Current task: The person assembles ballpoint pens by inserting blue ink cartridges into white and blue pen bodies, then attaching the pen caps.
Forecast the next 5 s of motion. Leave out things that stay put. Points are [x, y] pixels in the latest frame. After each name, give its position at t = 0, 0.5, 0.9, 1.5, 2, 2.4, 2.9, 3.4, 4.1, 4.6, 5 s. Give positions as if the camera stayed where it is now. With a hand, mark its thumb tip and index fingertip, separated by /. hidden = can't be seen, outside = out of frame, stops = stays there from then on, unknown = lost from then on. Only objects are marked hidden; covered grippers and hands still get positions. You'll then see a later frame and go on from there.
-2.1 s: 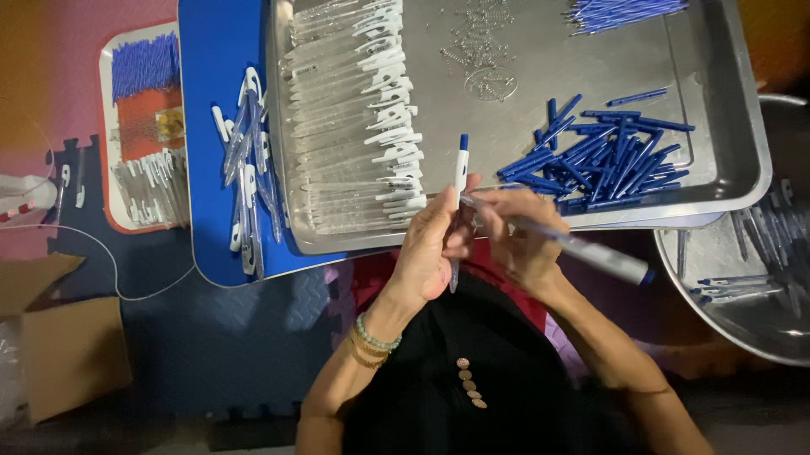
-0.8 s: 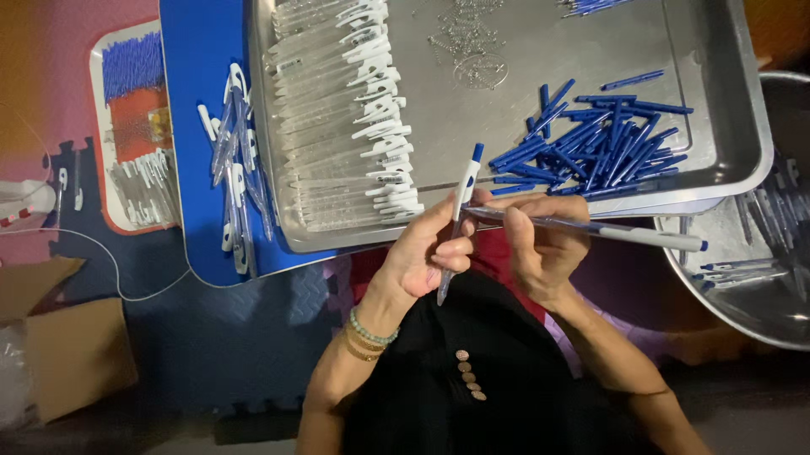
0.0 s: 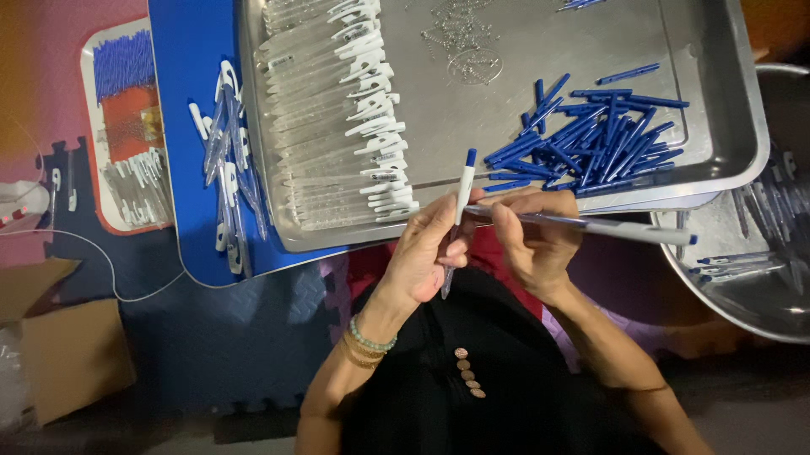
clear pen with white clip and blue button: [580, 225] [578, 229] [538, 267] [527, 129] [623, 63] [582, 120] [598, 102] [639, 67] [690, 23] [676, 35] [619, 107]
clear pen barrel with white clip: [457, 224] [456, 223] [455, 219] [456, 232] [466, 256] [461, 253] [460, 254] [433, 197] [368, 116] [320, 55] [331, 127]
dark blue plastic plunger tube: [471, 158] [474, 154] [462, 151] [493, 173] [556, 137] hidden hidden hidden hidden hidden hidden
thin blue ink refill: hidden hidden hidden hidden [516, 188] [507, 185] [526, 177] [607, 23] [622, 33] stops
left hand: [456, 197]/[481, 189] [455, 192]/[481, 193] [452, 192]/[475, 183] [464, 205]/[488, 185] [482, 232]/[505, 204] [472, 219]/[493, 194] [474, 222]/[495, 193] [464, 162]/[481, 140] [433, 57]/[437, 54] [362, 59]/[367, 29] [356, 139]/[357, 113]
right hand: [493, 203]/[512, 206] [494, 209]/[514, 215] [467, 225]/[474, 233] [489, 179]/[478, 178] [586, 88]/[580, 92] [569, 145]/[584, 132] [555, 129]/[547, 140] [659, 42]/[646, 12] [661, 40]/[654, 17] [659, 65]/[635, 58] [605, 138]/[586, 125]

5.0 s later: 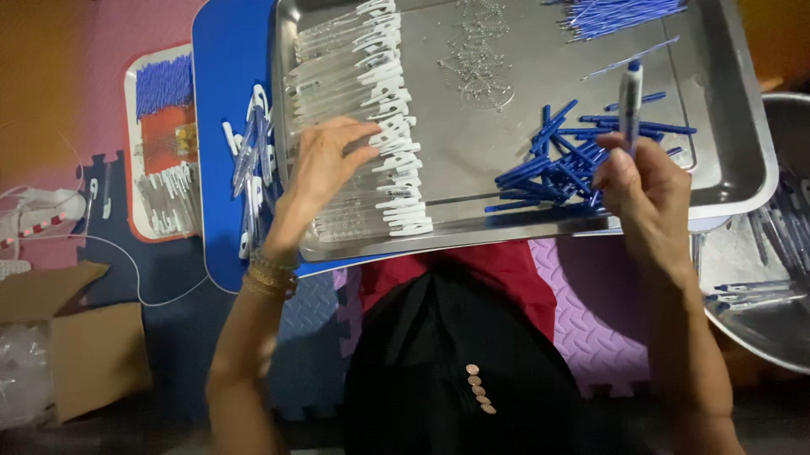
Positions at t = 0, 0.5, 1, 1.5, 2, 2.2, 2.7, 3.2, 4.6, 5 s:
clear pen with white clip and blue button: [629, 126] [612, 158] [645, 165] [679, 186] [598, 196] [567, 189] [562, 193] [566, 200] [552, 137] [597, 104]
clear pen barrel with white clip: hidden hidden hidden hidden [412, 193] [436, 204] [454, 214] [459, 218] [480, 251] [481, 274]
dark blue plastic plunger tube: hidden hidden hidden hidden [417, 119] [449, 131] [464, 145] [458, 155] [514, 182] [535, 173]
left hand: [377, 153]/[379, 129] [253, 152]/[238, 148] [267, 137]/[259, 128] [230, 139]/[228, 129] [411, 202]/[421, 180] [432, 213]/[445, 185] [456, 223]/[470, 192] [469, 229]/[476, 193] [487, 258]/[505, 216] [485, 281]/[506, 223]
right hand: [615, 155]/[597, 144] [595, 189]/[578, 175] [638, 190]/[603, 211] [681, 187]/[644, 190] [529, 206]/[546, 194] [502, 199]/[521, 186] [488, 193]/[506, 188] [481, 200]/[503, 197] [518, 163]/[508, 177] [566, 121]/[552, 131]

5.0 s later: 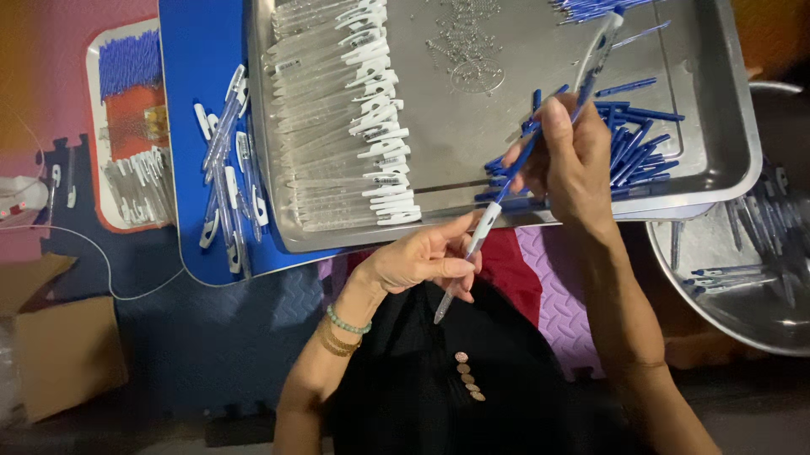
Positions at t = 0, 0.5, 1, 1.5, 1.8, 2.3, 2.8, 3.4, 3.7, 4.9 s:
clear pen with white clip and blue button: [585, 86] [570, 98] [590, 109] [544, 124] [613, 57] hidden hidden [601, 31] [600, 17] [556, 112]
clear pen barrel with white clip: [467, 262] [465, 275] [458, 276] [459, 278] [452, 276] [421, 107] [405, 62] [294, 71] [309, 66] hidden
thin blue ink refill: [501, 195] [502, 206] [496, 192] [504, 192] [529, 160] [612, 45] [603, 48] hidden hidden hidden
left hand: [471, 268]/[492, 210] [470, 287]/[497, 208] [463, 283]/[485, 207] [465, 285]/[486, 208] [459, 283]/[486, 207] [457, 94]/[458, 87] [436, 56]/[441, 57] [312, 73]/[314, 42] [324, 76]/[333, 50] [226, 143]/[210, 128]
right hand: [554, 103]/[539, 114] [541, 120]/[526, 133] [565, 126]/[563, 133] [518, 151]/[515, 165] [574, 86]/[556, 112] outside/[650, 6] outside [591, 44]/[608, 60] [591, 34]/[594, 42] [538, 131]/[533, 130]

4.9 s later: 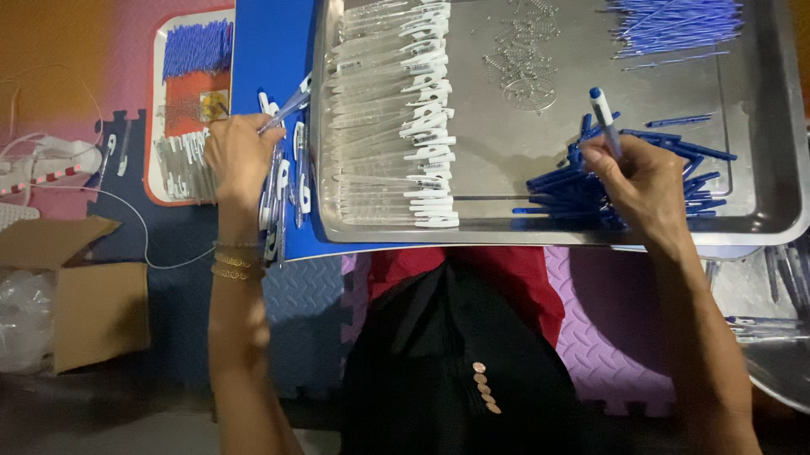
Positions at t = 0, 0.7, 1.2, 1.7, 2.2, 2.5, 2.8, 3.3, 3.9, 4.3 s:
clear pen with white clip and blue button: [611, 136] [534, 128] [581, 149] [621, 208] [608, 219] [606, 222] [584, 253] [580, 261] [596, 160] [616, 121]
clear pen barrel with white clip: hidden [445, 188] [482, 218] [480, 217] [484, 220] [484, 220] [483, 226] [481, 231] [495, 249] [492, 277]
dark blue plastic plunger tube: hidden [516, 141] [491, 153] [496, 156] [501, 162] [500, 156] [497, 154] [501, 157] [535, 189] [549, 198]
left hand: [283, 131]/[270, 116] [439, 211]/[417, 229] [486, 225]/[500, 216] [485, 224]/[498, 197] [494, 233]/[504, 197] [495, 231]/[502, 195] [494, 229]/[499, 199] [492, 230]/[497, 203] [505, 251]/[522, 205] [500, 284]/[525, 213]
right hand: [590, 153]/[584, 152] [509, 157]/[495, 135] [556, 139]/[524, 175] [513, 215]/[541, 201] [499, 208]/[522, 201] [498, 206]/[518, 203] [494, 215]/[511, 216] [497, 214]/[509, 213] [533, 183]/[518, 179] [572, 152]/[556, 171]

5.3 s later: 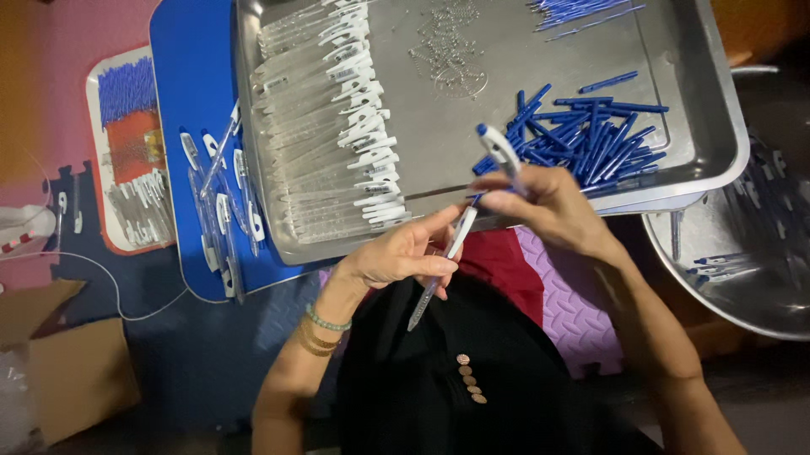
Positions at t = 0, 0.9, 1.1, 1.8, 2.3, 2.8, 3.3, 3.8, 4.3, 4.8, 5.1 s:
clear pen with white clip and blue button: [509, 171] hidden hidden hidden hidden [641, 103] [567, 177] [566, 179] [560, 186] [555, 186] [595, 187]
clear pen barrel with white clip: [443, 267] [395, 90] [388, 48] [389, 37] [304, 155] hidden hidden hidden hidden hidden hidden
clear pen barrel with white clip: hidden hidden hidden hidden hidden hidden hidden hidden [204, 186] [205, 187] [205, 150]
clear pen with white clip and blue button: [221, 148] [221, 148] [221, 148] [221, 148] [221, 148] [221, 148] [196, 150] [214, 139] stops
dark blue plastic plunger tube: hidden hidden hidden hidden hidden hidden hidden hidden hidden [179, 120] [148, 91]
thin blue ink refill: [477, 200] [587, 24] [589, 25] [599, 26] hidden hidden hidden hidden hidden hidden hidden
left hand: [454, 269]/[469, 201] [401, 95]/[440, 49] [390, 50]/[413, 48] [398, 26]/[400, 48] [326, 159]/[328, 136] [207, 176]/[190, 156] [218, 186]/[198, 174] [217, 137]/[198, 127] [198, 171]/[185, 158] [198, 160]/[193, 155] [208, 160]/[210, 126]
right hand: [475, 206]/[470, 192] outside outside outside [656, 7]/[647, 19] [602, 122]/[588, 117] [535, 197]/[521, 191] [535, 201]/[522, 194] [530, 204]/[517, 198] [528, 204]/[511, 200] [602, 185]/[552, 208]

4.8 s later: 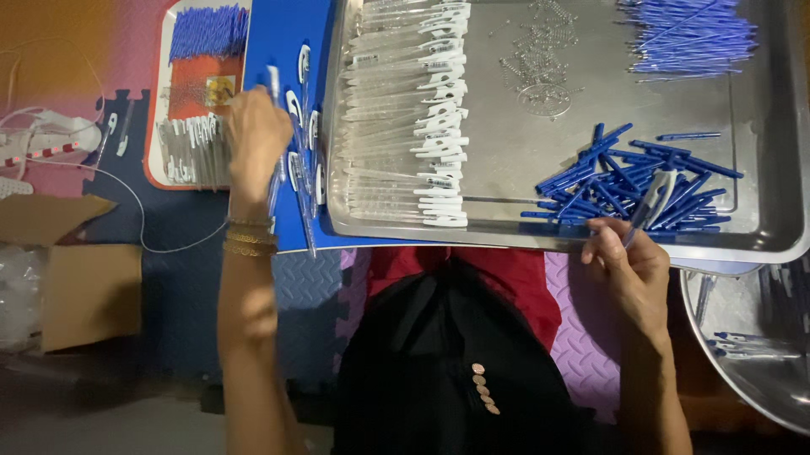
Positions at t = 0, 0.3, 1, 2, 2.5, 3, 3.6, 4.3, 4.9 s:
clear pen with white clip and blue button: [639, 221] [687, 230] [626, 218] [614, 230] [605, 235] [597, 242] [657, 198] [706, 115] [553, 176]
clear pen barrel with white clip: [276, 142] [311, 104] [476, 217] [492, 217] [490, 218] [491, 219] [486, 240] [482, 256] [470, 237]
dark blue plastic plunger tube: [272, 72] [280, 35] [515, 151] [518, 158] [513, 156] [516, 157] [543, 188] [596, 183] hidden
left hand: [278, 115]/[273, 109] [313, 114]/[321, 83] [474, 203]/[496, 193] [487, 201]/[514, 190] [490, 207]/[507, 187] [492, 203]/[506, 186] [500, 219]/[522, 203] [499, 237]/[522, 218] [484, 227]/[503, 213]
right hand: [607, 232]/[586, 225] [696, 230]/[631, 242] [532, 208]/[548, 204] [522, 208]/[539, 204] [506, 205]/[522, 202] [510, 206]/[523, 208] [592, 180]/[555, 193] [648, 142]/[618, 156] [543, 193]/[558, 195]

